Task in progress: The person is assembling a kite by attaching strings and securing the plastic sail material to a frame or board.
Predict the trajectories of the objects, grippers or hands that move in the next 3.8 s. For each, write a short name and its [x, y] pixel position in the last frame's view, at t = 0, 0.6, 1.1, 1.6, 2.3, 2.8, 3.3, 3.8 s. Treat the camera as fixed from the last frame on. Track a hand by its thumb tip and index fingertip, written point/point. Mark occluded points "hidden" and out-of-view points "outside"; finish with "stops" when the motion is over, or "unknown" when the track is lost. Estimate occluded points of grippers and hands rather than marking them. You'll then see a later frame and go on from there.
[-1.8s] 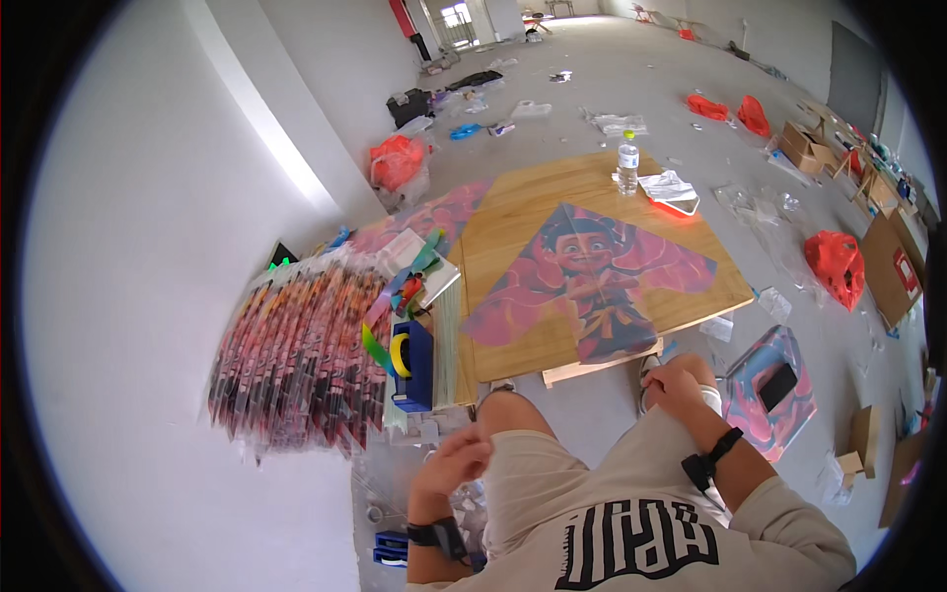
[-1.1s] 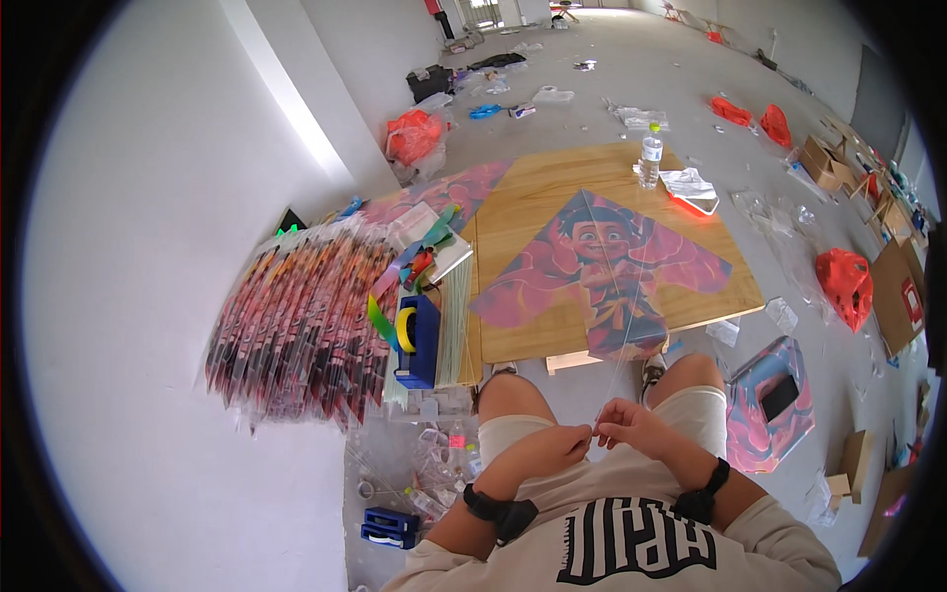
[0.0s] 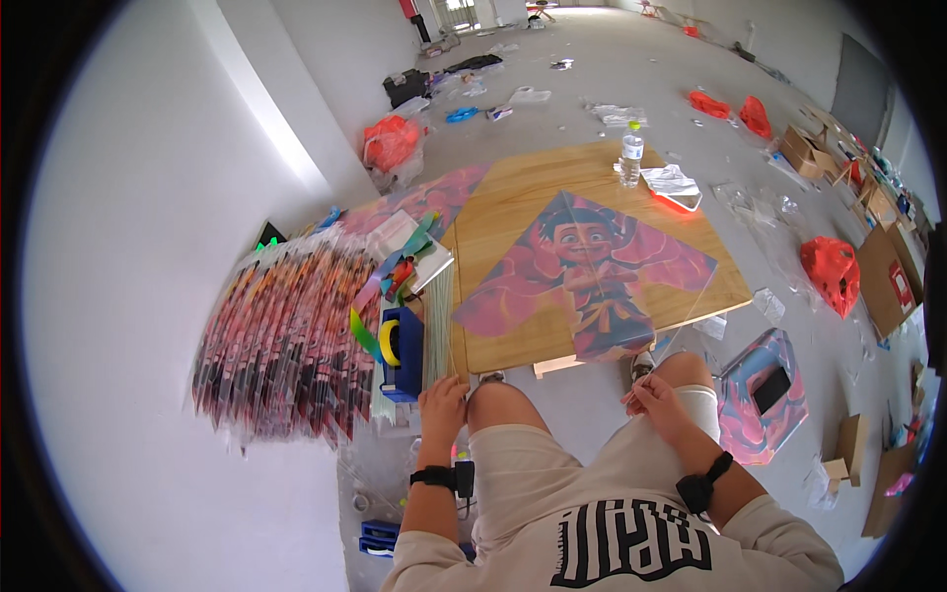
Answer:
thin white kite rod: [685, 321] [663, 309] [659, 310] [620, 269] [627, 273] [609, 258] stops
left hand: [463, 401]/[466, 388] [438, 420]/[439, 417] [454, 415]/[452, 414] [521, 386]/[520, 379] [597, 322]/[597, 301] stops
right hand: [637, 386]/[634, 390] [641, 384]/[635, 387] [639, 385]/[632, 387] [636, 346]/[638, 342] [635, 349]/[633, 333] [614, 323]/[619, 308] [623, 331]/[622, 313] [616, 324]/[618, 307]

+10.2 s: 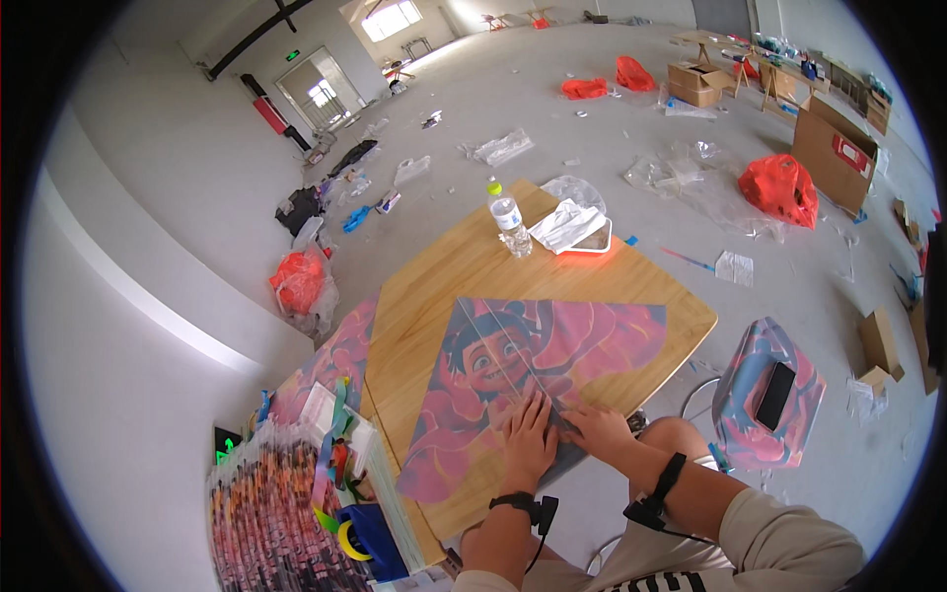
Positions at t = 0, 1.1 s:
left hand: [553, 427]/[547, 398] [493, 473]/[492, 459]
right hand: [569, 434]/[565, 414] [624, 419]/[620, 405]

